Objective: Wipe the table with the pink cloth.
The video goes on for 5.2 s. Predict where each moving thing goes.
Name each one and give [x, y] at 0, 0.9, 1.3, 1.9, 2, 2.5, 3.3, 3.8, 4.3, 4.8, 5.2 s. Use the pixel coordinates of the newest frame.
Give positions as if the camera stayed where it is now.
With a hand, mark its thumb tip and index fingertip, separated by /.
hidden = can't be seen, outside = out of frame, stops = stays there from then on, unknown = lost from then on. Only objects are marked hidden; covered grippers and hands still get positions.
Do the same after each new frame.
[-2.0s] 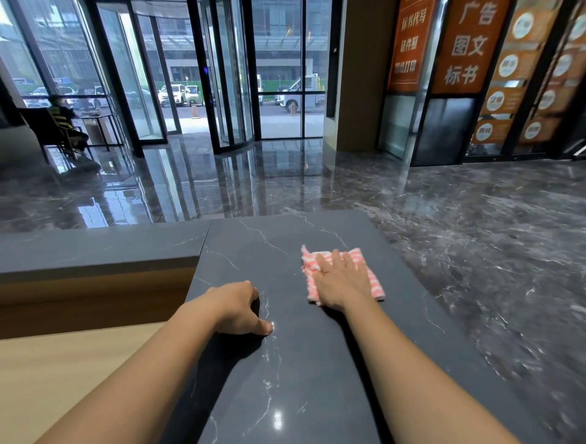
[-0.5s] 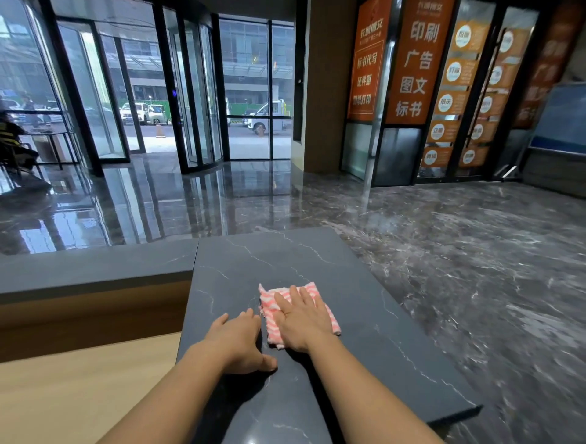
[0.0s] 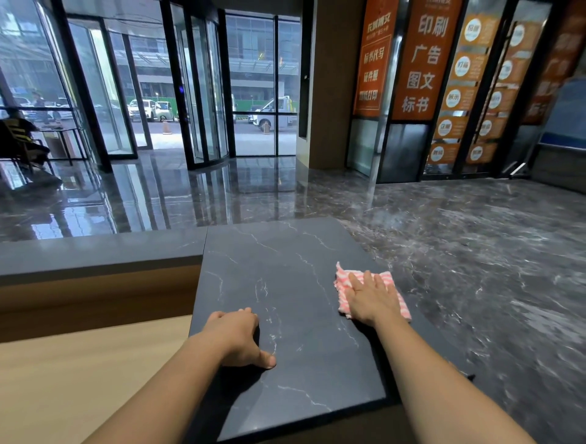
pink and white striped cloth: [371, 293] [380, 300] [317, 322] [399, 319] [405, 318] [313, 360] [376, 356] [317, 296] [308, 252] [218, 261] [254, 258]
left hand: [280, 356]/[259, 318] [277, 358]/[259, 323] [277, 359]/[258, 324] [277, 359]/[255, 327] [276, 357]/[255, 326] [271, 351]/[267, 344] [284, 354]/[274, 340] [264, 300]/[265, 296] [226, 276]/[218, 255] [208, 258]/[211, 265] [201, 256]/[204, 269]
right hand: [350, 286]/[351, 271] [358, 292]/[360, 277] [292, 315]/[294, 293] [376, 311]/[376, 294] [382, 311]/[383, 293] [287, 354]/[288, 326] [340, 347]/[341, 320] [300, 292]/[300, 276] [293, 250]/[294, 239] [204, 271]/[201, 249] [238, 258]/[235, 246]

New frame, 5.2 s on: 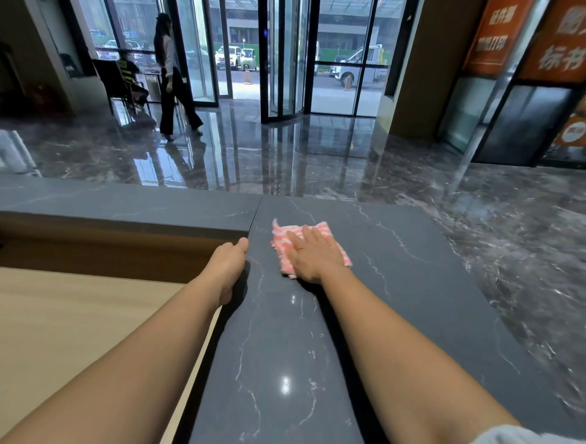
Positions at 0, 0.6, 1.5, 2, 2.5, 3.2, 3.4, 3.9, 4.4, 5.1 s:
pink and white striped cloth: [309, 248] [315, 254] [361, 288] [277, 316] [250, 346] [317, 380] [251, 400] [299, 440] outside outside
left hand: [244, 238]/[247, 251] [237, 249]/[243, 267] [211, 284]/[217, 296] [196, 306]/[206, 333] [192, 316]/[219, 334] [185, 352]/[214, 390] [178, 353]/[211, 390] [179, 384]/[214, 417] outside outside
right hand: [289, 246]/[288, 229] [293, 250]/[298, 233] [336, 282]/[343, 263] [246, 310]/[260, 280] [220, 345]/[236, 305] [279, 371]/[303, 329] [207, 393]/[237, 342] [265, 439]/[283, 376] outside/[334, 404] outside

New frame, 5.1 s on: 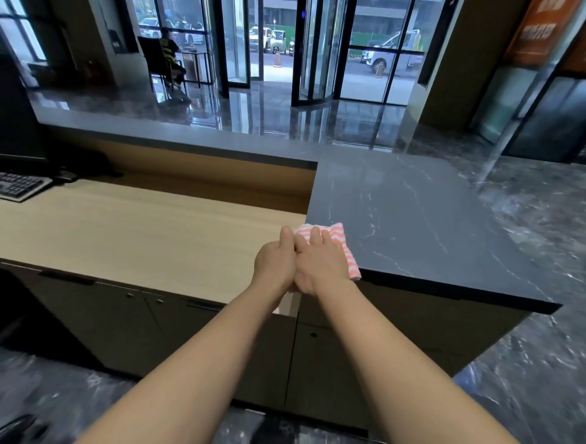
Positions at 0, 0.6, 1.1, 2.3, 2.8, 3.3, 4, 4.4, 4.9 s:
pink and white striped cloth: [325, 251] [320, 217] [325, 187] [322, 224] [319, 256] [370, 263] [523, 290] [505, 282] [376, 261]
left hand: [282, 228]/[304, 250] [291, 192]/[312, 213] [302, 164]/[318, 185] [292, 195]/[312, 221] [313, 256]/[319, 246] [369, 269]/[361, 267] [525, 303]/[517, 301] [505, 297]/[496, 290] [375, 276]/[373, 269]
right hand: [287, 264]/[295, 235] [296, 216]/[304, 202] [305, 186]/[311, 178] [296, 226]/[302, 212] [313, 260]/[307, 241] [378, 274]/[365, 245] [529, 306]/[507, 281] [502, 305]/[488, 294] [379, 276]/[382, 268]

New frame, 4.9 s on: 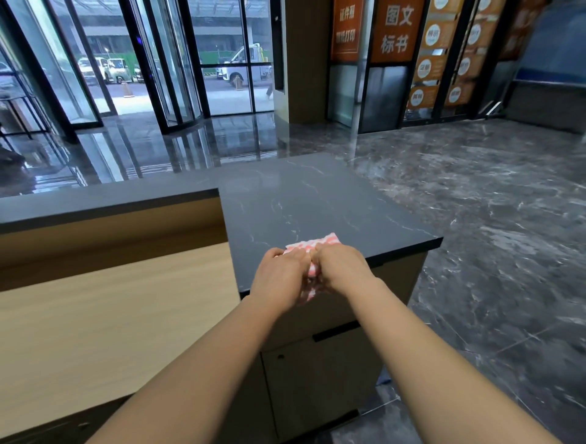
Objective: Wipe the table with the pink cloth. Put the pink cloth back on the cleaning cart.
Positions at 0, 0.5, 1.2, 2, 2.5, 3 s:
pink and white striped cloth: [311, 263] [244, 281] [360, 269] outside outside outside
left hand: [316, 277]/[312, 271] [240, 294]/[229, 301] [354, 270]/[345, 260] outside outside outside
right hand: [319, 275]/[318, 266] [235, 299]/[232, 282] [362, 247]/[361, 263] outside outside outside

